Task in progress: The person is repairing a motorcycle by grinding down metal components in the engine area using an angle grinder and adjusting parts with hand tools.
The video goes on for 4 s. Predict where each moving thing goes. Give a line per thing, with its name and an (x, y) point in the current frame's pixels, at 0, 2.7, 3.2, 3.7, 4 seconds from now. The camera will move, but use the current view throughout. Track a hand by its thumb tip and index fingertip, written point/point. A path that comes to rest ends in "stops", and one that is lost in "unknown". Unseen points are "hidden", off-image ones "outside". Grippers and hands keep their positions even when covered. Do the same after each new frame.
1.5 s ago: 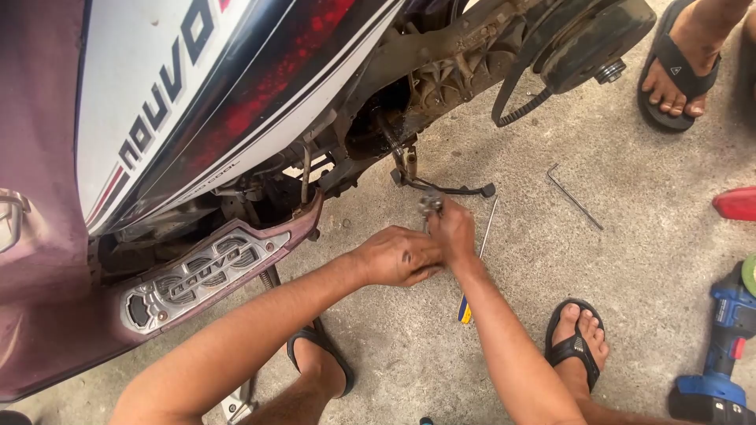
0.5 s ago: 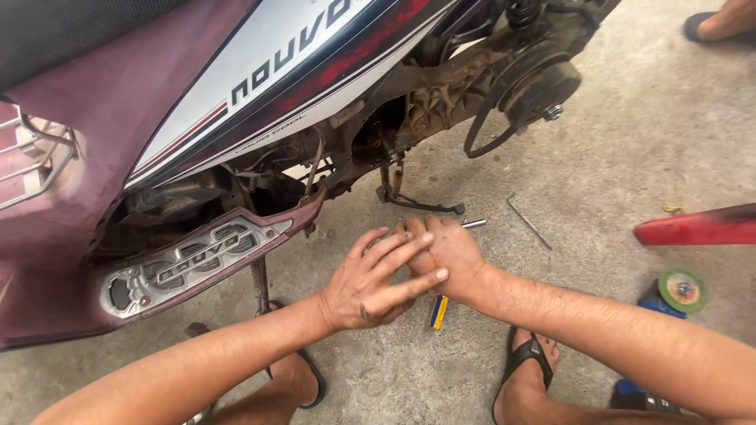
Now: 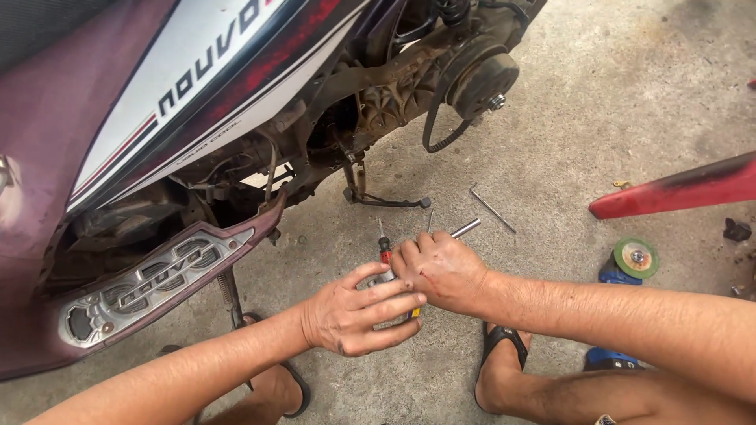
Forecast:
silver two-handled round-headed tool: (458, 233) (453, 260) stops
blue cordless angle grinder with green disc: (618, 289) (618, 289) (609, 304) (599, 325) (563, 318)
right hand: (408, 261)/(409, 255) (601, 293)/(601, 305) (577, 307)/(605, 305) (574, 330)/(595, 324) (549, 332)/(570, 321)

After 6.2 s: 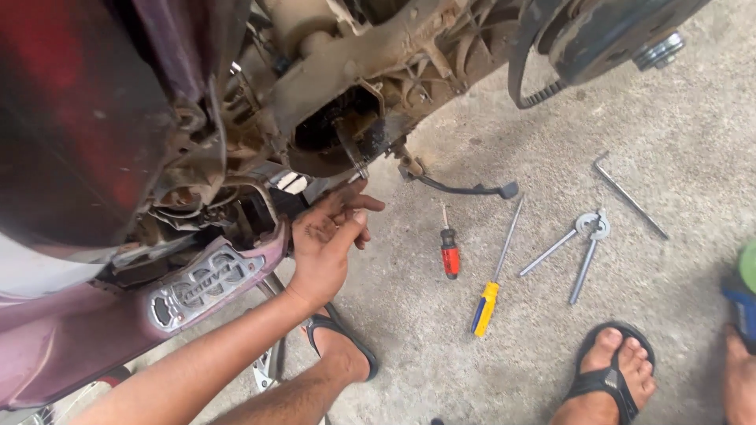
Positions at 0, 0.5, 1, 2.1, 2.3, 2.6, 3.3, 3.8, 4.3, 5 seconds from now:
silver two-handled round-headed tool: (580, 243) (580, 243) (581, 258) (400, 184) (392, 172) (380, 176) (374, 177) (379, 176) (407, 194) (486, 193)
left hand: (363, 213)/(365, 182) (482, 293)/(486, 282) (570, 274)/(552, 267) (360, 221)/(358, 202) (357, 211)/(368, 205) (349, 213)/(368, 213) (354, 211)/(366, 218) (362, 207)/(374, 218) (374, 223)/(384, 216) (365, 161)/(374, 163)

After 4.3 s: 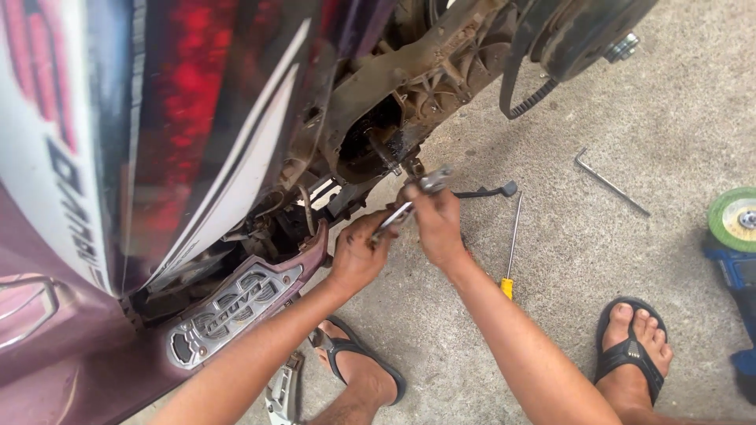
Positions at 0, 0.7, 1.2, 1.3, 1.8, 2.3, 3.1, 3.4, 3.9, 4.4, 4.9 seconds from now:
silver two-handled round-headed tool: (413, 198) (477, 189) (478, 188) (473, 189) (453, 186) (433, 195) (449, 191) (457, 190) (453, 191) (452, 190) (474, 192)
left hand: (390, 226)/(398, 218) (383, 166)/(390, 168) (385, 166)/(389, 168) (385, 165)/(389, 167) (387, 167)/(389, 168) (388, 168)/(392, 167) (385, 169)/(392, 172) (392, 174)/(395, 173) (362, 141)/(389, 130) (380, 148)/(390, 138) (375, 160)/(388, 133)
right hand: (407, 186)/(405, 195) (475, 159)/(477, 176) (470, 161)/(476, 170) (466, 163)/(472, 171) (434, 175)/(442, 177) (417, 194)/(434, 184) (422, 192)/(442, 185) (434, 186)/(447, 189) (431, 185)/(445, 189) (431, 183)/(445, 186) (450, 196)/(474, 185)

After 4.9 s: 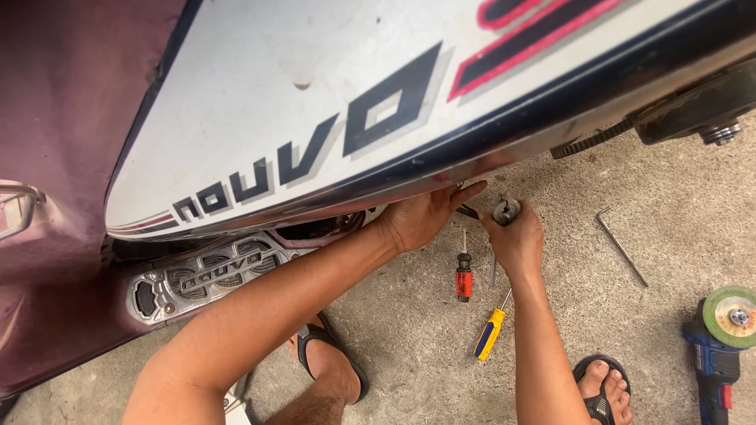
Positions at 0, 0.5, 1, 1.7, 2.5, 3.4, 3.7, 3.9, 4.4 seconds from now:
silver two-handled round-headed tool: (502, 222) (501, 236) (484, 255) (483, 244) (440, 211) (430, 196) (431, 198) (419, 192) (409, 188)
left hand: (449, 170)/(467, 147) (446, 156)/(473, 152) (449, 179)/(466, 183) (449, 191)/(461, 195) (430, 238)/(428, 240) (415, 218)/(425, 232) (406, 220)/(412, 207) (396, 218)/(401, 206) (365, 215)/(366, 203)
right hand: (477, 220)/(502, 215) (483, 239)/(506, 231) (475, 258)/(491, 249) (485, 242)/(486, 230) (457, 220)/(460, 192) (447, 207)/(459, 178) (437, 212)/(467, 170) (425, 204)/(452, 185) (435, 201)/(446, 197)

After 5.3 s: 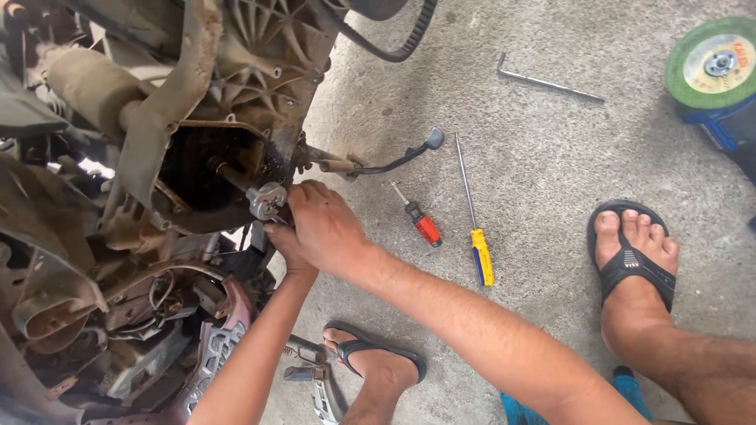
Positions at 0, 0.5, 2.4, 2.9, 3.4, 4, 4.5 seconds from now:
silver two-handled round-headed tool: (269, 207) (271, 238) (352, 265) (384, 281) (414, 298) stops
left hand: (321, 221)/(313, 215) (315, 224)/(307, 238) (367, 243)/(363, 245) unknown
right hand: (271, 232)/(293, 198) (287, 250)/(308, 227) unknown

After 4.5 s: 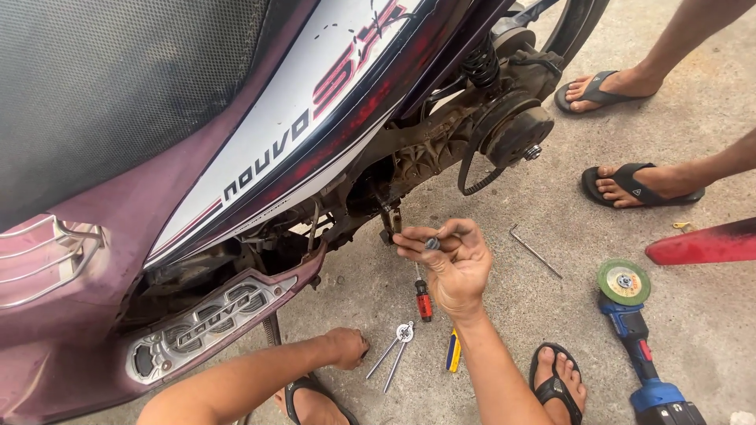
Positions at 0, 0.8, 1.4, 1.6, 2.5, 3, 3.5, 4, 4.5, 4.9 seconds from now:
blue cordless angle grinder with green disc: (638, 348) (638, 348) (638, 348) (638, 348) (638, 348) (638, 348) (638, 348) (633, 357) (646, 341) (658, 259)
small dark metal nut: (432, 244) (442, 227) (387, 213) (384, 214) (392, 230) (473, 290) (471, 296) stops
left hand: (357, 362)/(356, 351) (360, 365)/(359, 353) (361, 364)/(357, 353) (360, 365)/(356, 355) (358, 360)/(355, 351) (361, 361)/(358, 351) (368, 358)/(366, 353) (379, 376)/(373, 377) (367, 227)/(376, 233) (373, 229)/(378, 239)
right hand: (426, 250)/(443, 231) (447, 232)/(442, 222) (384, 221)/(397, 219) (382, 222)/(393, 221) (396, 234)/(405, 238) (463, 289)/(476, 292) (586, 289)/(590, 284) (613, 352)/(649, 344) (626, 343)/(639, 337) (652, 305)/(625, 271)

